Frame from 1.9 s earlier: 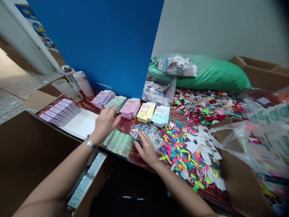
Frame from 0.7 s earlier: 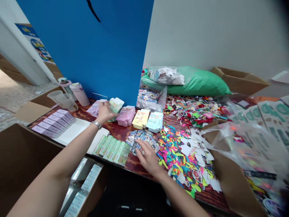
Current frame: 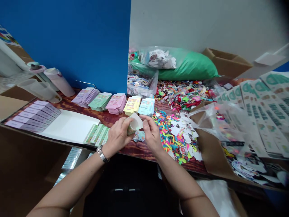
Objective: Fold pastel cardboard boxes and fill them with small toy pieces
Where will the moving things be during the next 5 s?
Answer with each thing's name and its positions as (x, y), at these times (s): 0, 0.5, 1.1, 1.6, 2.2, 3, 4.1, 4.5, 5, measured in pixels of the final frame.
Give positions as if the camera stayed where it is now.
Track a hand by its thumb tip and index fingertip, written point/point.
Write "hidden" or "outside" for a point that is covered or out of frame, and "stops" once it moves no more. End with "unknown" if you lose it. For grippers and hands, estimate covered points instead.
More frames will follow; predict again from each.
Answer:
green cardboard box: (134, 124) (135, 127) (132, 131) (130, 127) (136, 132) (140, 133) (146, 131) (147, 132) (148, 133)
white tag with orange strap: hidden hidden hidden hidden hidden (164, 134) (153, 123) hidden hidden
left hand: (132, 131)/(132, 118) (134, 134)/(129, 116) (142, 139)/(128, 114) (136, 137)/(128, 119) (139, 138)/(134, 124) (142, 141)/(139, 125) (145, 136)/(144, 122) (149, 137)/(145, 123) (148, 138)/(146, 124)
right hand: (142, 123)/(139, 116) (139, 130)/(134, 124) (145, 125)/(142, 119) (145, 135)/(147, 122) (150, 129)/(145, 125) (165, 131)/(165, 129) (152, 131)/(150, 127) (165, 103)/(162, 101) (163, 99)/(161, 98)

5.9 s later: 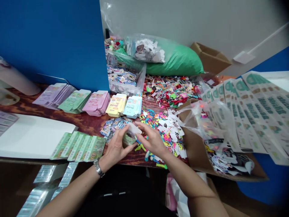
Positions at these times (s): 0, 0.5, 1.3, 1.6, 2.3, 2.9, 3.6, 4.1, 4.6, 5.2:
green cardboard box: (130, 136) (127, 139) (114, 146) (112, 149) (106, 150) (102, 149) stops
green cardboard box: hidden hidden hidden hidden (68, 101) (80, 97) (100, 121) (111, 134) stops
left hand: (133, 143)/(127, 126) (131, 146)/(122, 127) (114, 154)/(111, 134) (110, 149)/(110, 133) (104, 142)/(102, 125) (87, 100)/(73, 94) (108, 127)/(96, 111) (117, 139)/(109, 122) (118, 135)/(106, 118) (123, 144)/(109, 117)
right hand: (138, 134)/(134, 123) (132, 138)/(129, 135) (119, 148)/(110, 140) (111, 166)/(111, 138) (106, 160)/(107, 137) (107, 159)/(107, 136) (108, 131)/(106, 119) (119, 130)/(116, 127) (119, 141)/(112, 128) (123, 131)/(120, 124)

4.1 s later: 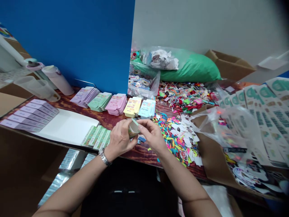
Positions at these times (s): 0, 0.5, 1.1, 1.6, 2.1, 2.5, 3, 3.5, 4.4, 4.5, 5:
green cardboard box: (134, 127) (135, 127) (133, 127) (124, 122) (132, 126) (135, 131) (144, 132) (148, 138) (149, 133) stops
blue printed card packet: hidden hidden hidden (138, 127) (149, 120) (147, 125) (151, 129) hidden hidden hidden hidden
white tag with orange strap: hidden hidden hidden hidden hidden hidden hidden (158, 115) (167, 122) (158, 129) (156, 130)
left hand: (135, 134)/(131, 118) (136, 131)/(129, 114) (142, 138)/(132, 113) (134, 134)/(123, 115) (135, 134)/(128, 122) (138, 135)/(133, 122) (143, 138)/(141, 124) (145, 145)/(143, 129) (149, 141)/(144, 126) stops
right hand: (139, 125)/(136, 123) (138, 134)/(134, 123) (140, 128)/(138, 122) (140, 129)/(141, 122) (160, 120)/(159, 115) (156, 127)/(153, 122) (157, 132)/(152, 127) (158, 115)/(159, 114) (165, 123)/(164, 126) (158, 129)/(157, 131) (159, 122)/(155, 119)

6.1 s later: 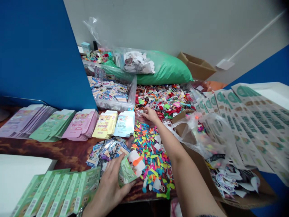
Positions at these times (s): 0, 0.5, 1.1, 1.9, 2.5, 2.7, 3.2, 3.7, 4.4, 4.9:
green cardboard box: (128, 169) (128, 170) (130, 170) (131, 173) (127, 176) (127, 176) (122, 162) (112, 183) (109, 184) (108, 186)
white tag with orange strap: (137, 161) (137, 161) (139, 163) (139, 164) (135, 166) (135, 166) (129, 153) (125, 162) (114, 183) hidden
dark toy keychain: hidden hidden hidden hidden hidden (147, 113) (135, 136) (111, 187) hidden hidden
left hand: (130, 177)/(125, 155) (129, 177)/(124, 155) (131, 179)/(127, 155) (134, 181)/(127, 158) (132, 185)/(123, 161) (131, 185)/(122, 161) (128, 175)/(116, 155) (121, 188)/(108, 166) (118, 190)/(103, 170) (119, 190)/(103, 167)
right hand: (143, 113)/(144, 110) (145, 107)/(144, 104) (153, 99)/(152, 98) (152, 104)/(149, 101) (149, 113)/(147, 112) (147, 115)/(147, 115) (152, 133)/(147, 128) (119, 182)/(113, 181) (122, 179)/(119, 172) (117, 199)/(115, 188)

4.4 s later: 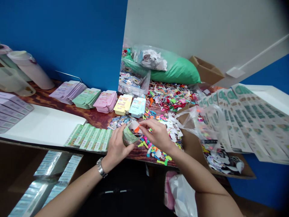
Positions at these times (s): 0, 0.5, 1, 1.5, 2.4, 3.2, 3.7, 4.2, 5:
green cardboard box: (108, 140) (108, 140) (108, 140) (108, 140) (108, 140) (108, 140) (108, 140) (110, 140) (111, 130)
green cardboard box: (130, 134) (131, 133) (131, 137) (131, 136) (128, 138) (130, 120) (95, 89) (90, 93) (90, 93)
row of green boxes: (87, 137) (87, 137) (87, 137) (87, 137) (87, 137) (87, 137) (87, 137) (94, 138) (95, 137)
left hand: (134, 140)/(127, 124) (136, 140)/(126, 123) (136, 144)/(132, 128) (135, 143)/(127, 123) (125, 145)/(127, 127) (113, 135)/(109, 121) (75, 135)/(70, 126) (81, 135)/(80, 129) (94, 148)/(93, 133)
right hand: (142, 127)/(139, 124) (138, 137)/(136, 134) (140, 135)/(134, 131) (137, 134)/(133, 131) (131, 141)/(125, 134) (133, 118)/(132, 112) (96, 84)/(99, 81) (113, 140)/(112, 129) (110, 141)/(106, 130)

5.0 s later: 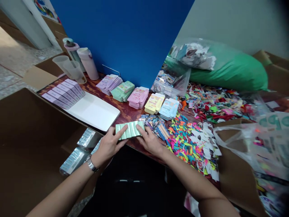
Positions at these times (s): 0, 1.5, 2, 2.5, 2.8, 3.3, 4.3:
green cardboard box: (141, 127) (83, 91) (86, 90) stops
row of green boxes: (127, 130) (72, 100) stops
pink cardboard box: (138, 95) (138, 95) (138, 95) (138, 95) (138, 94) (144, 115) (145, 125)
left hand: (125, 140)/(126, 126) (78, 108)/(62, 100) (78, 111)/(56, 99) unknown
right hand: (139, 137)/(136, 125) (87, 100)/(83, 87) (98, 103)/(94, 89) (137, 102)/(139, 88) (143, 92)/(142, 87) (150, 122)/(150, 115) (151, 130)/(146, 122)

